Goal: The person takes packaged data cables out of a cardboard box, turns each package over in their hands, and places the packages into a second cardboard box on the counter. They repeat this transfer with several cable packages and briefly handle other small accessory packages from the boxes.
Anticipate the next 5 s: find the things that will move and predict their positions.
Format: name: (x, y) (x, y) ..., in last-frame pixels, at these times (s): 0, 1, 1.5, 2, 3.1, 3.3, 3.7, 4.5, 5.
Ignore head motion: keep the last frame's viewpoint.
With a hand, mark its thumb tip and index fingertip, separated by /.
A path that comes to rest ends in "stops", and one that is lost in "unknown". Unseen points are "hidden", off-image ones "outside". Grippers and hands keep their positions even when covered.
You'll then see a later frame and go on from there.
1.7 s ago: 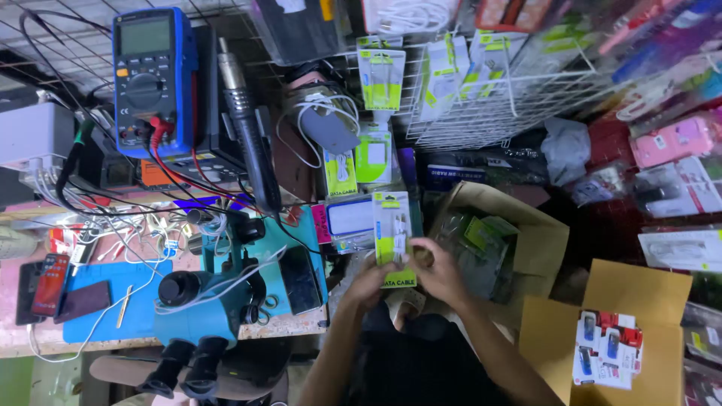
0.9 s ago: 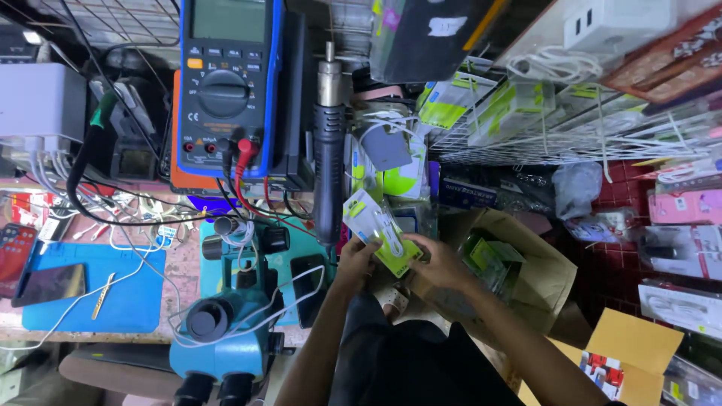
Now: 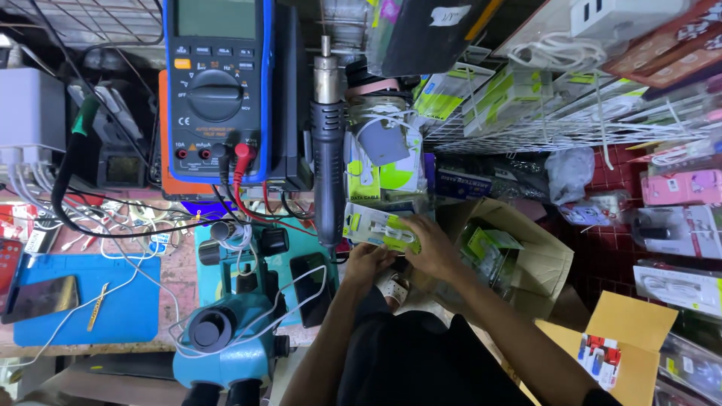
green and white data cable package: (381, 229) (382, 224) (383, 224) (377, 232) (366, 238) stops
green and white data cable package: (483, 250) (483, 250) (483, 250) (483, 250) (483, 250) (483, 250) (483, 250) (492, 264) (507, 281)
left hand: (384, 245)/(389, 243) (376, 238)/(389, 244) (379, 238)/(391, 244) (385, 249)/(396, 255) (488, 321)/(490, 331) (491, 320)/(493, 330) (495, 271)/(495, 276) (488, 257)/(482, 253) (510, 289)/(515, 275)
right hand: (407, 249)/(403, 218) (403, 233)/(393, 205) (404, 236)/(394, 209) (410, 247)/(408, 214) (509, 340)/(510, 321) (508, 331)/(511, 314) (515, 293)/(526, 284) (493, 277)/(503, 277) (517, 294)/(507, 291)

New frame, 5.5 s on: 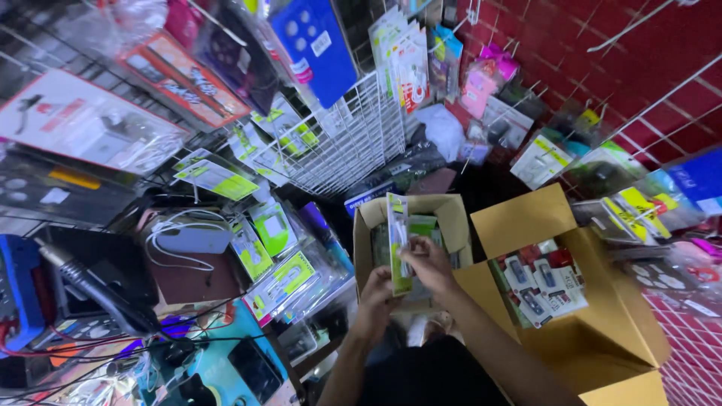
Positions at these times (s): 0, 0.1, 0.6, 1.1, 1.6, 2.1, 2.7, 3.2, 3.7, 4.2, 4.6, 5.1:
green and white data cable package: (398, 244) (393, 249) (357, 277) (404, 335) (465, 394) outside outside outside outside outside outside outside
coiled white USB cable: hidden hidden (354, 310) (396, 370) outside outside outside outside outside outside outside outside
left hand: (392, 284)/(393, 273) (365, 272)/(384, 265) (320, 281)/(362, 263) (364, 338)/(412, 314) outside outside outside outside outside outside outside outside
right hand: (402, 249)/(407, 244) (395, 261)/(403, 248) (354, 321)/(369, 301) (386, 385)/(414, 383) outside outside (584, 387)/(557, 369) outside outside outside outside outside/(354, 393)

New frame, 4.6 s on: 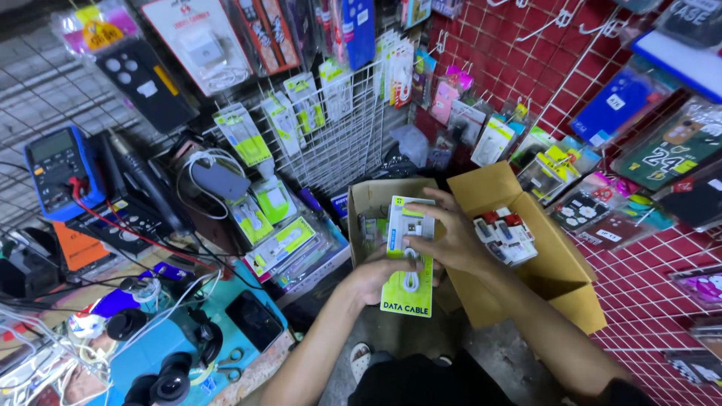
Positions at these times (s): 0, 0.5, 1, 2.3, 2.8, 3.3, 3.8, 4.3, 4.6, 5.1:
green and white data cable package: (410, 257) (364, 267) (311, 260) (300, 223) (271, 198) stops
coiled white USB cable: (411, 265) (365, 280) (317, 265) (302, 224) (273, 199) (271, 192) (271, 189) (272, 198) stops
left hand: (418, 268)/(430, 248) (363, 283)/(372, 253) (315, 261)/(314, 251) (302, 214)/(276, 208) (273, 193)/(252, 188) (275, 193)/(255, 187) (273, 197)/(258, 195) (310, 198)/(302, 194) (357, 216)/(352, 213) (375, 242)/(371, 237)
right hand: (411, 244)/(411, 208) (356, 257)/(358, 224) (336, 279)/(334, 263) (327, 236)/(325, 234) (290, 213)/(290, 211) (284, 204)/(285, 202) (286, 207)/(284, 194) (341, 219)/(342, 211) (367, 238)/(368, 230) (380, 242)/(380, 238)

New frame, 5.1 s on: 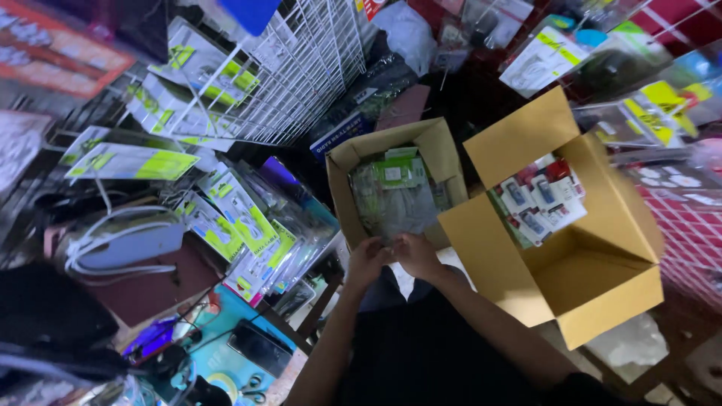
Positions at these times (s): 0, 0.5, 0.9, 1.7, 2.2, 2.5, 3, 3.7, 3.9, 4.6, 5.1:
green and white charger package: (397, 174) (397, 174) (397, 174) (403, 181) (403, 174) (397, 176) (394, 178) (377, 190) (376, 202) (384, 282) (336, 307)
white charger plug: (393, 174) (393, 174) (393, 174) (398, 186) hidden hidden hidden hidden hidden (378, 306) (344, 346)
left hand: (387, 250)/(380, 239) (381, 201)/(374, 195) (390, 180)/(384, 167) (389, 191)/(384, 178) (402, 204)/(401, 198) (393, 201)/(385, 188) (392, 194)/(389, 186) (367, 209)/(359, 207) (372, 233)/(370, 221) (393, 345)/(375, 270) outside/(318, 373)
right hand: (394, 250)/(392, 241) (389, 216)/(387, 210) (398, 201)/(399, 196) (400, 206)/(403, 200) (400, 189)/(399, 196) (390, 195)/(387, 194) (395, 199)/(394, 201) (362, 224)/(368, 209) (376, 240)/(376, 220) (423, 319)/(369, 320) (378, 355)/(369, 336)

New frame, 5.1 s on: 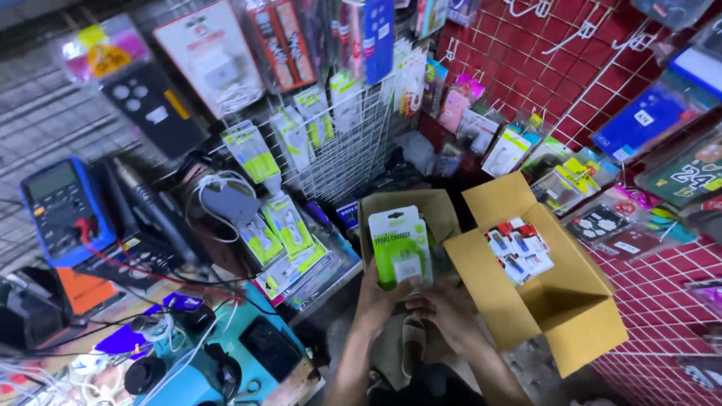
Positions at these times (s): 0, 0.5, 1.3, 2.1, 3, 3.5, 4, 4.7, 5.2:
green and white charger package: (400, 248) (425, 281) (488, 230) (540, 172) (547, 150) (577, 161) (589, 158) (580, 181) (534, 184)
white charger plug: (407, 268) (435, 296) (497, 255) (545, 208) (551, 185) (580, 175) hidden hidden hidden
left hand: (414, 281)/(402, 255) (410, 277)/(415, 257) (474, 214)/(494, 214) (526, 148)/(537, 135) (520, 136)/(534, 117) (576, 180)/(547, 138) (619, 232)/(610, 137) (596, 258)/(615, 158) (568, 259)/(587, 163)
right hand: (426, 289)/(417, 284) (423, 302)/(427, 278) (497, 277)/(504, 237) (538, 242)/(567, 186) (537, 216)/(589, 168) (567, 205)/(611, 159) (570, 184)/(579, 114) (581, 194)/(566, 141) (578, 171)/(557, 135)

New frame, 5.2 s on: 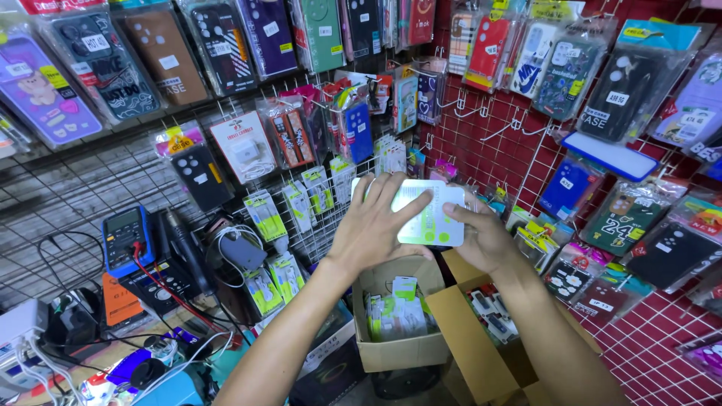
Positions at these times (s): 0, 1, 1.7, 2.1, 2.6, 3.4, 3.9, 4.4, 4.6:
green and white charger package: (415, 211) (397, 233) (410, 264) (379, 268) (350, 279) (332, 267) (310, 280) (256, 284) (247, 278)
white charger plug: hidden (452, 209) (410, 244) (380, 265) (349, 272) (331, 266) (312, 283) (255, 284) (245, 279)
left hand: (433, 258)/(429, 190) (380, 210)/(418, 231) (384, 227)/(438, 249) (381, 271)/(407, 269) (352, 280)/(361, 269) (330, 260)/(331, 259) (309, 279)/(299, 278) (252, 283)/(243, 283) (244, 277)/(233, 273)
right hand: (449, 206)/(439, 185) (464, 211)/(458, 188) (411, 242)/(407, 217) (380, 260)/(372, 235) (350, 266)/(353, 242) (340, 264)/(336, 257) (321, 283)/(317, 275) (274, 297)/(271, 284) (260, 294)/(263, 281)

